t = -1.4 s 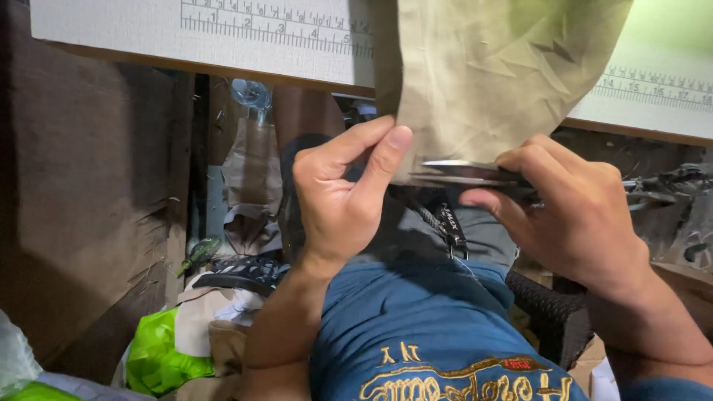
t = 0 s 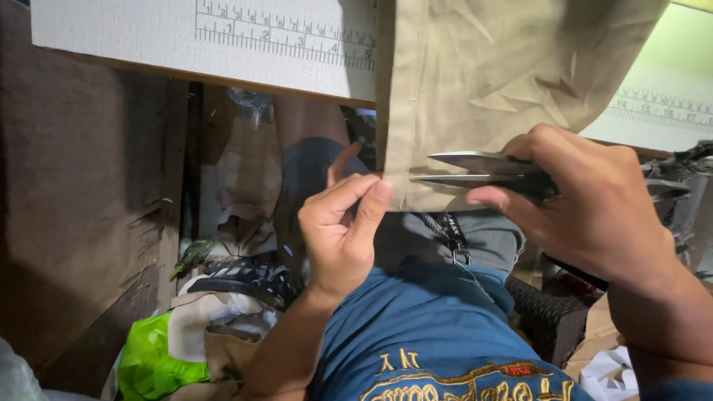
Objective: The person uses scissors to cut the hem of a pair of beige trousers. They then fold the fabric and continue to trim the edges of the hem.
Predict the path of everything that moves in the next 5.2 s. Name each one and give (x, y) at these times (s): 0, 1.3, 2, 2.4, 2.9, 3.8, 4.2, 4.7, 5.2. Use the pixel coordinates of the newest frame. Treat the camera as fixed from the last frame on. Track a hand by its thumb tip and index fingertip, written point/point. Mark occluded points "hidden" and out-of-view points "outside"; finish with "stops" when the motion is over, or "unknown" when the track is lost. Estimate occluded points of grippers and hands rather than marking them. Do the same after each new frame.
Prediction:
beige trousers: (496, 78) (493, 67) (487, 59) (487, 57) (484, 47) outside outside outside outside
large black-handled tailor's scissors: (524, 175) (521, 153) (508, 168) (494, 169) (501, 155) (485, 164) (481, 156) (490, 152) (475, 172)
left hand: (385, 185)/(386, 209) (395, 200)/(383, 221) (388, 193)/(378, 215) (392, 203)/(395, 202) (378, 179)/(375, 186) (389, 179)/(375, 204) (395, 186)/(385, 189) (380, 179)/(365, 210) (376, 182)/(373, 200)
right hand: (471, 202)/(515, 172) (458, 184)/(511, 141) (455, 198)/(499, 162) (434, 211)/(479, 168) (439, 190)/(493, 154) (432, 188)/(478, 158) (438, 184)/(480, 155) (436, 180)/(477, 149) (429, 197)/(461, 158)

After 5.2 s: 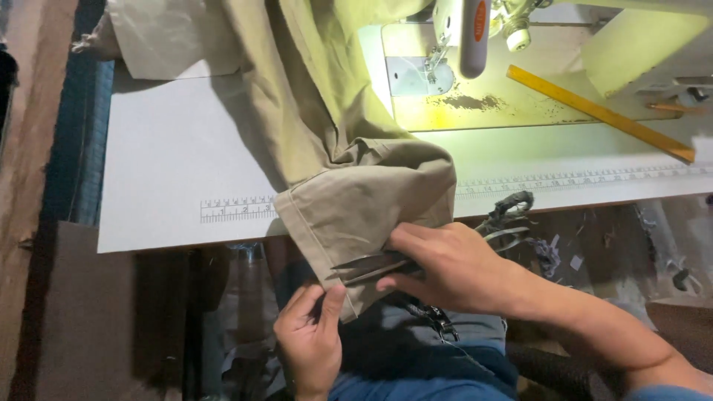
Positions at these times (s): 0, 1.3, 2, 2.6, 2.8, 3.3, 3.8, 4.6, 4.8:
large black-handled tailor's scissors: (407, 260) (399, 247) (406, 246) (405, 251) (403, 252) (409, 249) (413, 250) (412, 254) (410, 258)
left hand: (340, 285)/(344, 300) (337, 284)/(338, 288) (344, 281)/(341, 299) (345, 277)/(341, 297) (348, 281)/(347, 285) (344, 285)/(341, 299) (346, 280)/(343, 295) (352, 281)/(351, 282) (354, 283)/(350, 291)
right hand: (380, 286)/(394, 252) (374, 272)/(398, 239) (376, 272)/(398, 238) (380, 276)/(401, 245) (382, 275)/(395, 242) (381, 274)/(403, 241) (382, 273)/(396, 238) (382, 278)/(399, 245) (382, 278)/(404, 249)

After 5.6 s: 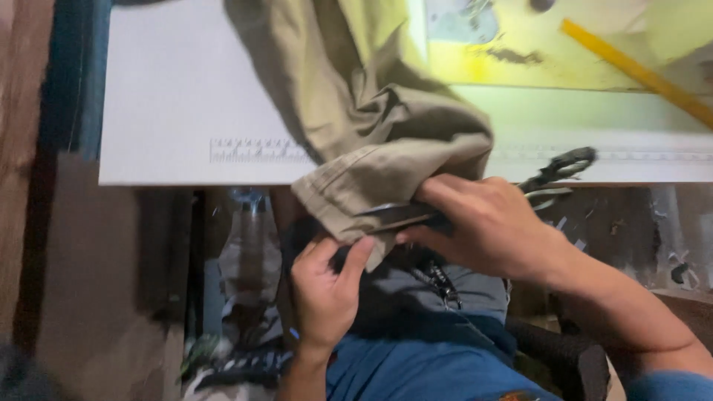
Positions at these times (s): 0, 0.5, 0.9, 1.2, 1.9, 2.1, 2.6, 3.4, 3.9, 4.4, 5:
beige trousers: (368, 98) (375, 117) (374, 107) (367, 94) (398, 39) (407, 28) (400, 51) (389, 61) (398, 70) (397, 93) (395, 111)
large black-handled tailor's scissors: (432, 214) (444, 214) (442, 208) (420, 204) (525, 233) (514, 219) (504, 218) (502, 215) (513, 219) (534, 200) (502, 216)
left hand: (367, 240)/(362, 247) (367, 241)/(357, 236) (376, 245)/(359, 220) (366, 248)/(351, 208) (469, 242)/(459, 190) (457, 226)/(441, 193) (438, 214)/(430, 198) (426, 222)/(419, 216) (436, 229)/(420, 226) (440, 230)/(426, 227) (429, 244)/(417, 233)
right hand: (405, 236)/(418, 196) (401, 243)/(422, 204) (399, 239)/(420, 200) (390, 235)/(420, 203) (484, 244)/(515, 225) (478, 225)/(502, 193) (466, 228)/(495, 199) (465, 227)/(499, 202) (473, 232)/(512, 210) (482, 224)/(517, 195) (456, 248)/(489, 209)

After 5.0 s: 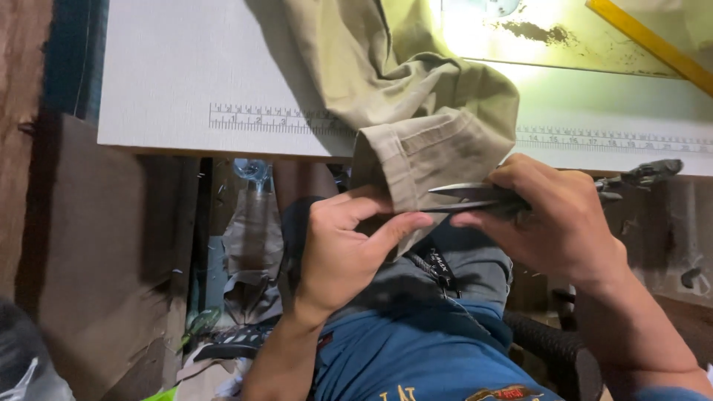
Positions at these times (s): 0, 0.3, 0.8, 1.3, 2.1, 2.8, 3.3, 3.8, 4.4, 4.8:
beige trousers: (401, 78) (402, 85) (401, 88) (401, 88) outside (454, 2) (443, 85) (450, 92) (449, 91) (477, 87)
large black-handled tailor's scissors: (507, 197) (498, 193) (497, 191) (482, 202) (669, 205) (548, 232) (538, 243) (557, 237) (552, 235) (562, 233)
left hand: (428, 220)/(416, 209) (414, 210)/(398, 216) (406, 221)/(400, 215) (413, 235)/(403, 214) (712, 197)/(705, 176) (520, 236)/(514, 183) (500, 246)/(494, 171) (502, 248)/(485, 164) (501, 250)/(487, 174) (518, 225)/(512, 176)
right hand: (456, 229)/(494, 189) (445, 222)/(483, 184) (454, 220)/(487, 189) (438, 235)/(471, 195) (612, 204)/(661, 186) (510, 247)/(539, 228) (497, 253)/(527, 233) (512, 246)/(543, 231) (515, 247)/(538, 230) (518, 241)/(549, 222)

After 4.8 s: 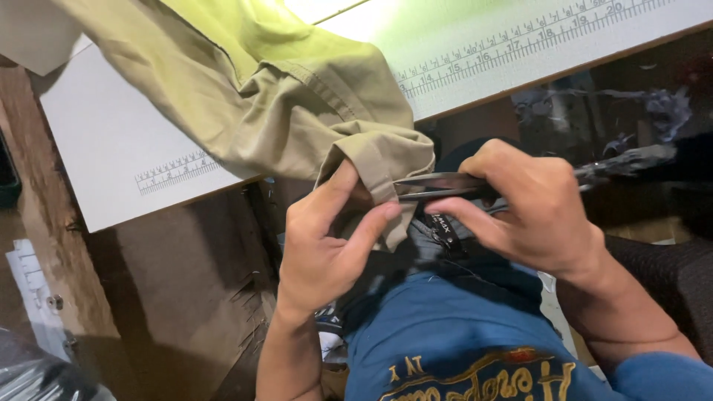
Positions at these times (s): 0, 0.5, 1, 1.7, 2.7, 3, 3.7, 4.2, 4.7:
beige trousers: (273, 89) (270, 94) (261, 95) (261, 99) (247, 110) (263, 92) (316, 110) (276, 102) (244, 90)
large black-handled tailor's scissors: (481, 187) (487, 186) (506, 162) (455, 171) (450, 204) (462, 213) (475, 200) (433, 218) (408, 231)
left hand: (396, 206)/(373, 156) (402, 215)/(374, 156) (392, 214)/(367, 164) (430, 217)/(373, 212) (395, 218)/(364, 233) (404, 242)/(366, 253) (379, 237)/(347, 258) (353, 241)/(346, 251) (360, 251)/(345, 241)
right hand: (430, 212)/(464, 179) (435, 214)/(472, 179) (458, 191)/(491, 161) (403, 183)/(404, 192) (396, 206)/(420, 222) (397, 214)/(411, 220) (402, 218)/(432, 227) (387, 243)/(389, 242) (372, 245)/(365, 246)

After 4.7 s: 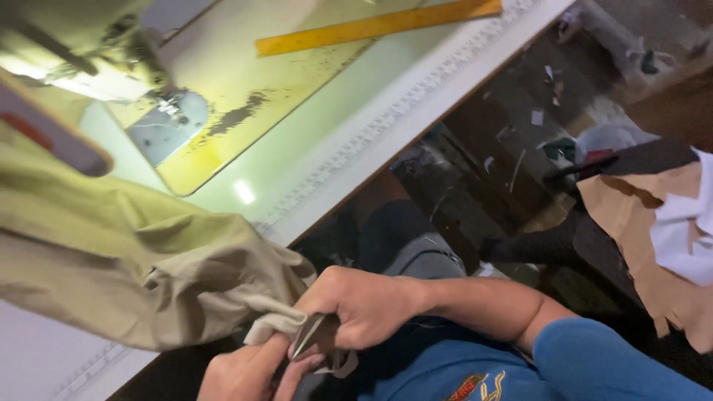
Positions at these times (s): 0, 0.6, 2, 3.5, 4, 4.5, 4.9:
beige trousers: (145, 267) (114, 274) (120, 275) (23, 278) (85, 289) (117, 277) (129, 287)
large black-handled tailor's scissors: (314, 331) (328, 309) (363, 84) stops
left hand: (310, 358)/(292, 355) (277, 369)/(281, 393) (278, 304)/(204, 277) (44, 348)/(74, 344) outside (225, 292)/(202, 284) (240, 304)/(240, 286)
right hand: (299, 354)/(296, 357) (282, 343)/(330, 337) (258, 274)/(251, 254) (233, 252)/(247, 270) (247, 272)/(256, 269) (262, 244)/(275, 238) (234, 298)/(236, 292)

